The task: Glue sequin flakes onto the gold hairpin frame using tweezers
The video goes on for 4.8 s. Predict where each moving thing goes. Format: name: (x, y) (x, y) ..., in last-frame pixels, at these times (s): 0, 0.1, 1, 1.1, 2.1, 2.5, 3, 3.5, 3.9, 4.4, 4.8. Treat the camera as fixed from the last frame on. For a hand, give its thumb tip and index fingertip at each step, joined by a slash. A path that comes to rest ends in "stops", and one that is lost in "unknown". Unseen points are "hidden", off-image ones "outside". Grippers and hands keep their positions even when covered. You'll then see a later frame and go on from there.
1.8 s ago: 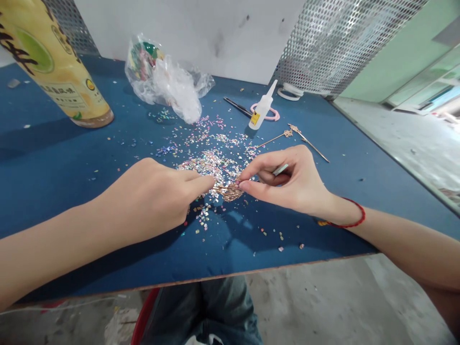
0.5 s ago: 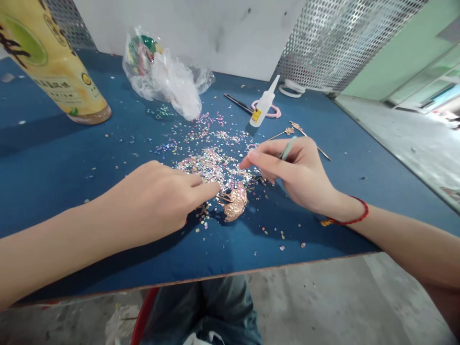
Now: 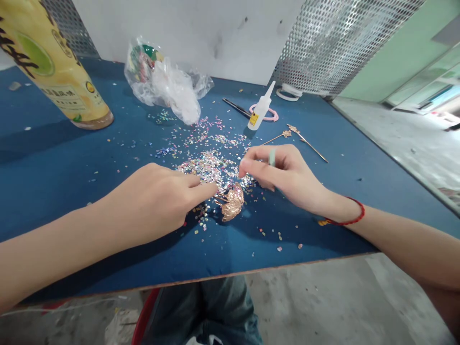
mint green tweezers: (272, 161) (270, 166) (265, 172) (264, 172) (291, 132) (287, 128) (269, 123) (263, 131) (262, 134) (264, 131) (267, 143)
left hand: (173, 194)/(196, 202) (174, 194)/(196, 202) (176, 196)/(196, 207) (177, 196)/(196, 207) (180, 193)/(194, 203) (181, 194)/(198, 202) (177, 196)/(210, 194) (176, 194)/(209, 195) (176, 195)/(208, 194) (177, 194)/(207, 194) (177, 194)/(204, 197)
right hand: (237, 165)/(246, 186) (232, 182)/(239, 192) (237, 196)/(244, 200) (236, 196)/(244, 200) (256, 125)/(256, 138) (311, 81)/(262, 130) (252, 128)/(252, 137) (251, 139)/(251, 150) (249, 145)/(253, 154) (252, 139)/(252, 151) (251, 142)/(253, 167)

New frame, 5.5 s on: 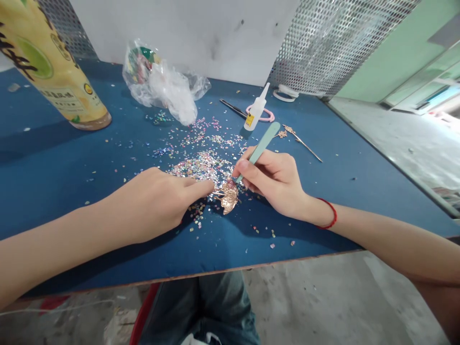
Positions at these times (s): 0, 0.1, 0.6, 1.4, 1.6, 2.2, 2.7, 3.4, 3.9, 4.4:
gold wing-shaped hairpin frame: (229, 196) (229, 196) (229, 196) (230, 196) (230, 196) (230, 198) (230, 178) (228, 183) stops
mint green tweezers: (256, 155) (258, 155) (259, 155) (260, 158) (260, 162) (258, 165) (252, 148) (262, 162) stops
left hand: (181, 192)/(196, 201) (181, 191)/(194, 201) (184, 192)/(195, 201) (182, 193)/(197, 200) (181, 194)/(197, 201) (177, 195)/(197, 203) (174, 185)/(206, 179) (172, 188)/(202, 182) stops
right hand: (237, 163)/(238, 182) (237, 163)/(238, 181) (238, 162)/(238, 179) (238, 167)/(235, 181) (236, 172)/(234, 186) (238, 174)/(236, 187) (237, 155)/(237, 170) (232, 172)/(236, 180) (234, 168)/(244, 183) (231, 173)/(235, 180)

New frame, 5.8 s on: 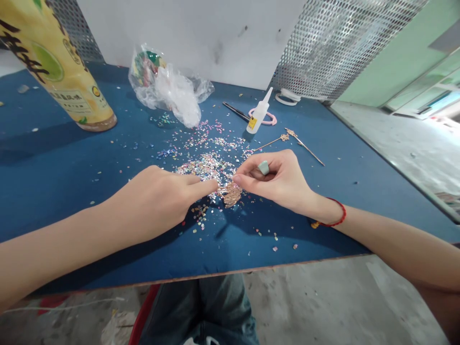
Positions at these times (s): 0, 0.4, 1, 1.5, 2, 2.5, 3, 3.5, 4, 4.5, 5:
gold wing-shaped hairpin frame: (232, 194) (231, 191) (231, 187) (230, 186) (236, 213) (234, 205) (234, 203) (235, 203) (234, 204) (231, 199) (231, 197)
mint green tweezers: (264, 170) (263, 170) (261, 168) (292, 126) (274, 138) (258, 140) (253, 148) (252, 150) (251, 148) (262, 147) (254, 145)
left hand: (177, 194)/(207, 194) (175, 192)/(205, 192) (177, 191)/(206, 189) (177, 192)/(204, 189) (182, 201)/(210, 208) (182, 197)/(207, 202) (185, 197)/(209, 200) (184, 198)/(207, 203) (185, 199)/(208, 201) (187, 196)/(199, 203) (187, 196)/(206, 201)
right hand: (233, 179)/(241, 186) (232, 180)/(238, 187) (235, 172)/(255, 189) (270, 115)/(254, 152) (256, 129)/(260, 150) (245, 150)/(244, 162) (237, 156)/(239, 164) (236, 156)/(238, 164) (237, 156)/(239, 165) (247, 148)/(243, 167) (238, 149)/(237, 160)

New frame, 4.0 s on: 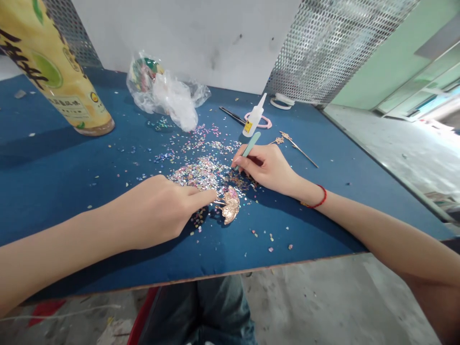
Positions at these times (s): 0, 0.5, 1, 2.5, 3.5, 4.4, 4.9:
mint green tweezers: (247, 151) (257, 151) (250, 149) (246, 153) (259, 139) (266, 122) (248, 147)
left hand: (183, 202)/(206, 204) (185, 199)/(197, 205) (185, 199)/(203, 203) (186, 202)/(195, 209) stops
right hand: (233, 159)/(235, 168) (242, 152)/(239, 170) (234, 153)/(234, 163) (231, 159)/(231, 168) (236, 149)/(247, 147) (246, 138)/(248, 142) (227, 162)/(237, 164)

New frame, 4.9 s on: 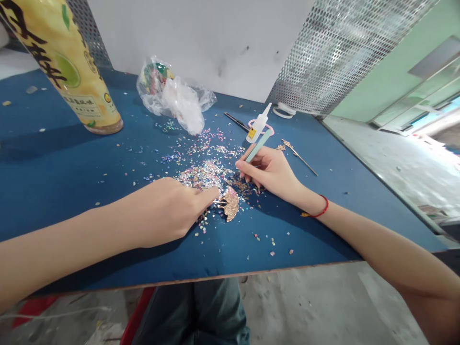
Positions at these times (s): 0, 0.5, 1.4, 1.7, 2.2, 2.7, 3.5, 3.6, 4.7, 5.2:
gold wing-shaped hairpin frame: (231, 203) (231, 204) (232, 203) (232, 204) (233, 207) (233, 207) (224, 196) (223, 198) (213, 202) (214, 205)
mint green tweezers: (254, 152) (248, 155) (255, 154) (260, 166) (258, 167) (256, 167) (261, 154) (258, 159) (244, 186) (246, 182)
left hand: (196, 203)/(199, 211) (192, 205)/(199, 212) (193, 204)/(198, 211) (196, 204)/(203, 209) (194, 205)/(206, 211) (189, 204)/(211, 207) (184, 193)/(195, 202) (184, 192)/(191, 202) (172, 189)/(183, 199) (173, 190)/(183, 202)
right hand: (233, 166)/(242, 168) (228, 162)/(241, 172) (233, 162)/(246, 171) (235, 175)/(245, 189) (232, 176)/(244, 188) (232, 175)/(242, 186) (240, 157)/(247, 167) (236, 164)/(245, 171) (221, 199)/(233, 201) (225, 195)/(238, 198)

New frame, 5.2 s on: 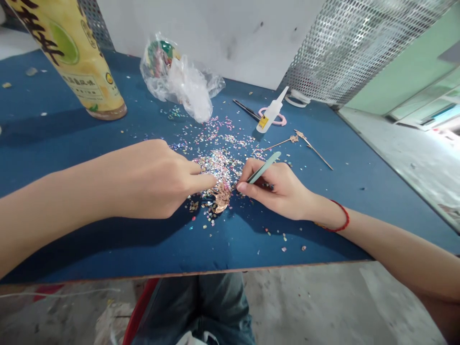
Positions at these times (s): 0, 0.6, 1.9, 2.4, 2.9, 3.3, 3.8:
gold wing-shaped hairpin frame: (222, 196) (224, 198) (226, 200) (226, 207) (227, 214) (227, 219) (230, 218)
mint green tweezers: (258, 173) (254, 182) (254, 178) (290, 165) (281, 185) (275, 176) (276, 177)
left hand: (179, 180)/(189, 193) (180, 182)/(189, 195) (183, 182)/(198, 194) unknown
right hand: (235, 186)/(248, 190) (236, 194)/(244, 197) (234, 192)/(243, 197) (256, 188)/(256, 189) (246, 207)/(249, 209) (243, 189)/(259, 205) (242, 188)/(261, 207)

